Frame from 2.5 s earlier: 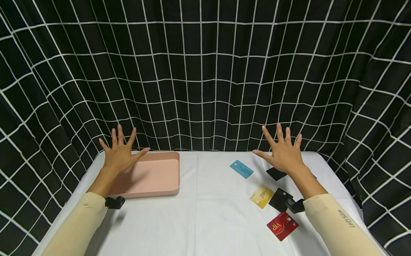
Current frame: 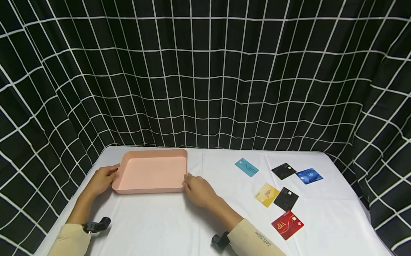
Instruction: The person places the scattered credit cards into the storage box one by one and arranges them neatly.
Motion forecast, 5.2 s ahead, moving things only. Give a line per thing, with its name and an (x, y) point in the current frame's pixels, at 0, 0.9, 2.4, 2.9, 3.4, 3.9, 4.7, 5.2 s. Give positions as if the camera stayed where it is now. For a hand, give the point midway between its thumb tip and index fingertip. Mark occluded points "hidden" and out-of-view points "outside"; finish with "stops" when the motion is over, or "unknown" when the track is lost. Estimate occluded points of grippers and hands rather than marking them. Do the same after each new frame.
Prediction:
pink rectangular tray: (152, 171) (177, 176) (206, 182) stops
left hand: (136, 165) (159, 169) (188, 166) stops
right hand: (195, 174) (220, 181) (247, 187) (251, 182) (260, 167) (259, 163) (255, 167) (256, 166)

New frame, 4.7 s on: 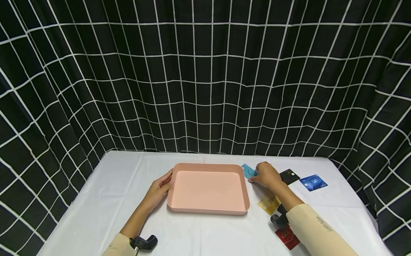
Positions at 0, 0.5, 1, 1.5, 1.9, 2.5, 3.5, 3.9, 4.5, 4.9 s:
teal VIP card: (249, 172) (249, 172) (249, 171) (250, 171) (251, 171) (253, 172) (259, 168) (258, 167) (247, 166) (237, 168)
right hand: (258, 172) (259, 172) (258, 172) (259, 171) (260, 169) (262, 168) (269, 163) (269, 161) (259, 161) (250, 163)

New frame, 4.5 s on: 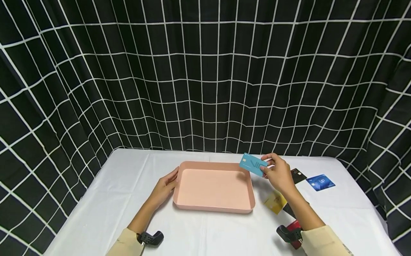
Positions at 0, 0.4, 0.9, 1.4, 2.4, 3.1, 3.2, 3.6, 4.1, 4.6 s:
teal VIP card: (253, 165) (243, 167) (231, 171) (219, 175) (206, 175) (199, 174) (199, 175) (195, 176) stops
right hand: (265, 160) (256, 163) (244, 165) (234, 167) (220, 165) (213, 165) (212, 165) stops

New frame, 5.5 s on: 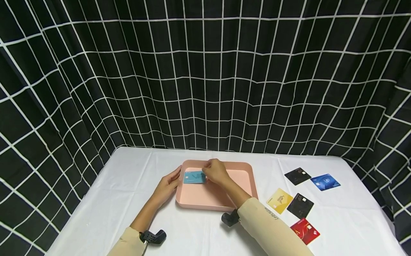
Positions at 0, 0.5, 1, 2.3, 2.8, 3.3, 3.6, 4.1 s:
right hand: (213, 164) (213, 164) (213, 163) (237, 172) (255, 175) (275, 173) (279, 179) (281, 188)

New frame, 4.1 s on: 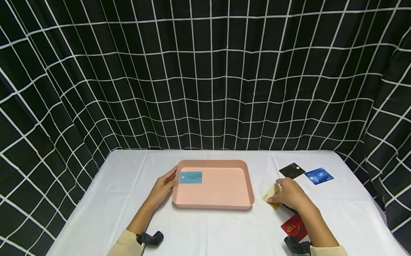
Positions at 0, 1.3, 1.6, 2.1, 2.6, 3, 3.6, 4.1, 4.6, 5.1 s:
gold VIP card: (272, 197) (271, 195) (271, 196) (272, 199) (273, 199) (272, 193) (266, 189) (253, 188) (241, 186) (236, 184)
right hand: (276, 184) (275, 190) (277, 186) (279, 183) (282, 182) (282, 179) (277, 175) (266, 173) (257, 171) (252, 169)

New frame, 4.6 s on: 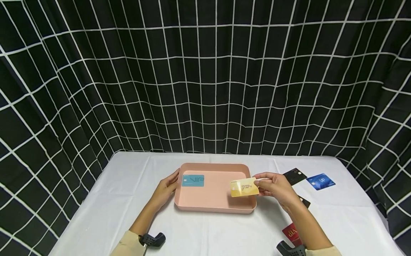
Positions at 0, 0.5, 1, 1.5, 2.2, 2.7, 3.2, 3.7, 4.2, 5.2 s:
gold VIP card: (245, 187) (240, 186) (237, 182) (232, 179) (224, 177) (220, 178) (216, 178) stops
right hand: (259, 175) (254, 173) (251, 171) (246, 167) (237, 166) (233, 166) (231, 167) (230, 169) (232, 168) (240, 164)

